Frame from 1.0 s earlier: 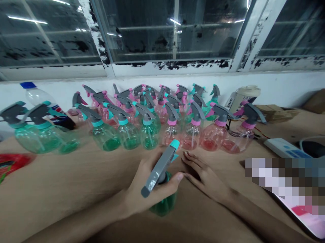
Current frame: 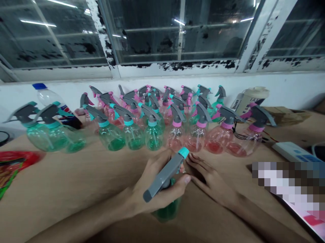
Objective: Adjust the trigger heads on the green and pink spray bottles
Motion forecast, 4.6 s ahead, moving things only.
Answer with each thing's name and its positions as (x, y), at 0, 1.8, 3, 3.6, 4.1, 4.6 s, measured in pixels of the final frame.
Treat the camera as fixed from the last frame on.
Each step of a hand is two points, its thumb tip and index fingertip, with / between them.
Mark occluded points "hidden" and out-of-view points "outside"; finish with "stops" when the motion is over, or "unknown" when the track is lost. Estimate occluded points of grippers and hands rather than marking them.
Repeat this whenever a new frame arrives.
green spray bottle with grey trigger head: (167, 192) hidden (168, 188) (97, 163) (71, 138) (87, 134)

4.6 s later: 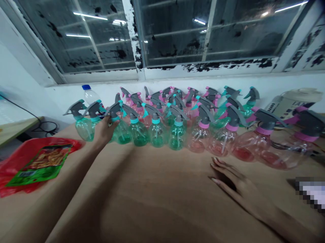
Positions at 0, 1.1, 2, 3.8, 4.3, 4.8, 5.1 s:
green spray bottle with grey trigger head: (138, 129) (135, 134) (183, 177) hidden (185, 174) (183, 169) (183, 170)
left hand: (120, 119)/(115, 120) (139, 130)/(127, 129) (189, 185)/(191, 159) unknown

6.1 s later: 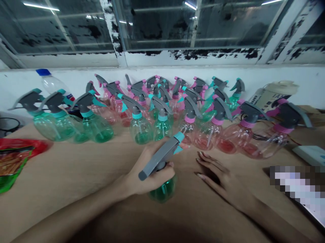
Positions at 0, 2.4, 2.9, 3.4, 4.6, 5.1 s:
green spray bottle with grey trigger head: hidden (165, 175) (168, 178) (168, 183) (115, 125) (115, 123)

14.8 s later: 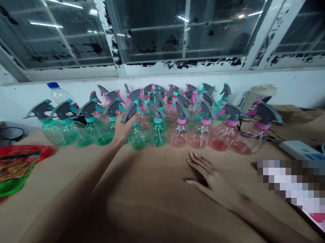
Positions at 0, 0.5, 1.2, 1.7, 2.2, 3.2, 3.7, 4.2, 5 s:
green spray bottle with grey trigger head: (158, 129) (158, 129) (158, 129) (161, 130) (163, 136) (171, 159) stops
left hand: (138, 114)/(134, 119) (143, 112)/(140, 115) (142, 140)/(139, 133) (164, 129)/(152, 124) unknown

